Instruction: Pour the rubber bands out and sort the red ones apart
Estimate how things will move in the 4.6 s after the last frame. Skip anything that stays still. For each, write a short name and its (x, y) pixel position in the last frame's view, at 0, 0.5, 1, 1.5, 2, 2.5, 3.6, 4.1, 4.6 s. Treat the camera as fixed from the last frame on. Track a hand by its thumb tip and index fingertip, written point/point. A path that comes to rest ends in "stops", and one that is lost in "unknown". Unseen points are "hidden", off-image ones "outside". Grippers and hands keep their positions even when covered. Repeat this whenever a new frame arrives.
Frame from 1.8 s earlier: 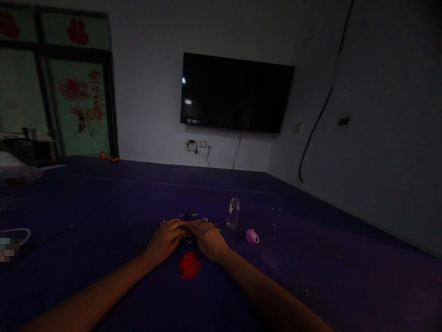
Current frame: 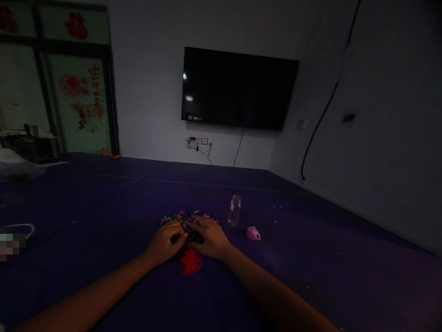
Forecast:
red rubber band: hidden hidden hidden hidden (178, 220) (191, 249) hidden hidden hidden
left hand: (185, 233)/(183, 242) (174, 226)/(182, 227) (175, 229)/(186, 223) (172, 224)/(182, 222) (174, 223)/(180, 224) (188, 250)/(189, 253) (182, 232)/(191, 230) (180, 230)/(187, 227) (181, 231)/(193, 224)
right hand: (189, 247)/(187, 226) (195, 233)/(187, 227) (196, 238)/(184, 233) (204, 232)/(198, 229) (200, 234)/(190, 228) (199, 235)/(190, 230) (199, 235)/(190, 230) (200, 234)/(189, 222) (199, 235)/(186, 222)

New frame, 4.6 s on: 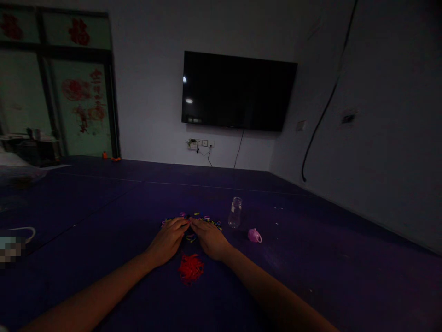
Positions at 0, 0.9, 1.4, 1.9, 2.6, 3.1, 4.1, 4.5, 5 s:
red rubber band: (190, 222) (190, 257) hidden hidden hidden hidden hidden hidden hidden
left hand: (182, 233)/(193, 227) (191, 252)/(190, 261) (184, 234)/(192, 228) (181, 234)/(190, 227) (182, 235)/(187, 228) (182, 234)/(191, 227) (180, 237)/(194, 228) (179, 231)/(185, 225) (185, 235)/(193, 229)

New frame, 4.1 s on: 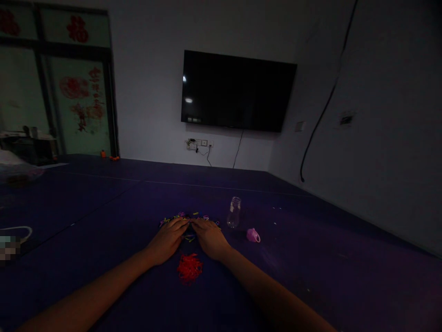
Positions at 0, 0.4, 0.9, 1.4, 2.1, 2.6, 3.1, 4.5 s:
left hand: (179, 237)/(193, 228) (178, 230)/(183, 224) (183, 235)/(192, 228) (182, 233)/(191, 227) (181, 231)/(193, 224) (190, 251)/(188, 260) (192, 247)/(194, 255) (174, 229)/(180, 224)
right hand: (198, 235)/(189, 226) (198, 234)/(190, 227) (197, 235)/(186, 225) (198, 236)/(186, 225) (198, 237)/(186, 224) (205, 229)/(201, 227) (208, 227)/(206, 229) (195, 237)/(185, 230)

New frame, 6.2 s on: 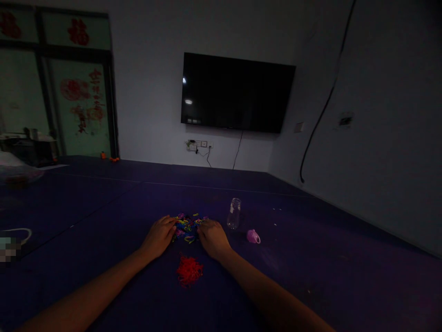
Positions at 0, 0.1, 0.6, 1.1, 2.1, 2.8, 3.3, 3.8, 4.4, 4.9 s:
left hand: (176, 226)/(180, 223) (177, 228)/(183, 222) (185, 239)/(191, 233) (185, 240)/(191, 231) (187, 240)/(192, 230) (185, 239)/(190, 233) (185, 240)/(192, 232) (184, 237)/(193, 228) (181, 233)/(192, 225) (169, 216)/(173, 226)
right hand: (199, 230)/(197, 233) (198, 232)/(194, 231) (194, 237)/(189, 228) (194, 237)/(188, 233) (190, 240)/(187, 229) (191, 241)/(188, 236) (192, 239)/(188, 233) (193, 236)/(187, 231) (193, 237)/(187, 228) (184, 253)/(192, 265)

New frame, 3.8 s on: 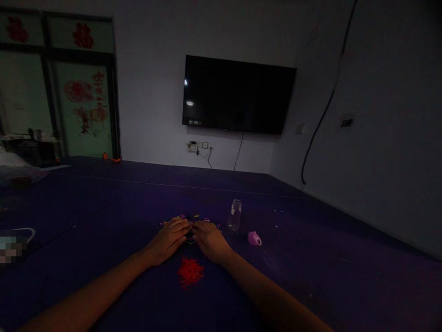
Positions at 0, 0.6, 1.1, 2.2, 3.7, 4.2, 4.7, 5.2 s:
left hand: (185, 238)/(194, 229) (182, 235)/(193, 226) (170, 217)/(174, 227) (176, 229)/(179, 225) stops
right hand: (194, 238)/(188, 232) (194, 238)/(188, 230) (185, 255)/(193, 267) (180, 263)/(188, 269) (200, 234)/(197, 237) stops

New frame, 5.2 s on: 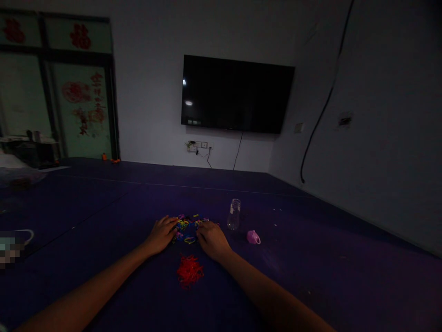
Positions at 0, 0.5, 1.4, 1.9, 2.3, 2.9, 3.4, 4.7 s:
red rubber band: hidden hidden hidden (188, 235) (189, 237) (186, 262) hidden hidden
left hand: (176, 229)/(180, 223) (177, 227)/(181, 224) (181, 237)/(192, 236) (182, 242)/(191, 242) (185, 241)/(190, 240) (172, 222)/(176, 222) (180, 231)/(186, 225) (183, 231)/(189, 229)
right hand: (198, 234)/(196, 238) (198, 234)/(196, 239) (196, 235)/(188, 223) (192, 240)/(185, 236) (192, 239)/(189, 240) (186, 267)/(191, 265) (192, 258)/(188, 257) (200, 230)/(198, 234)

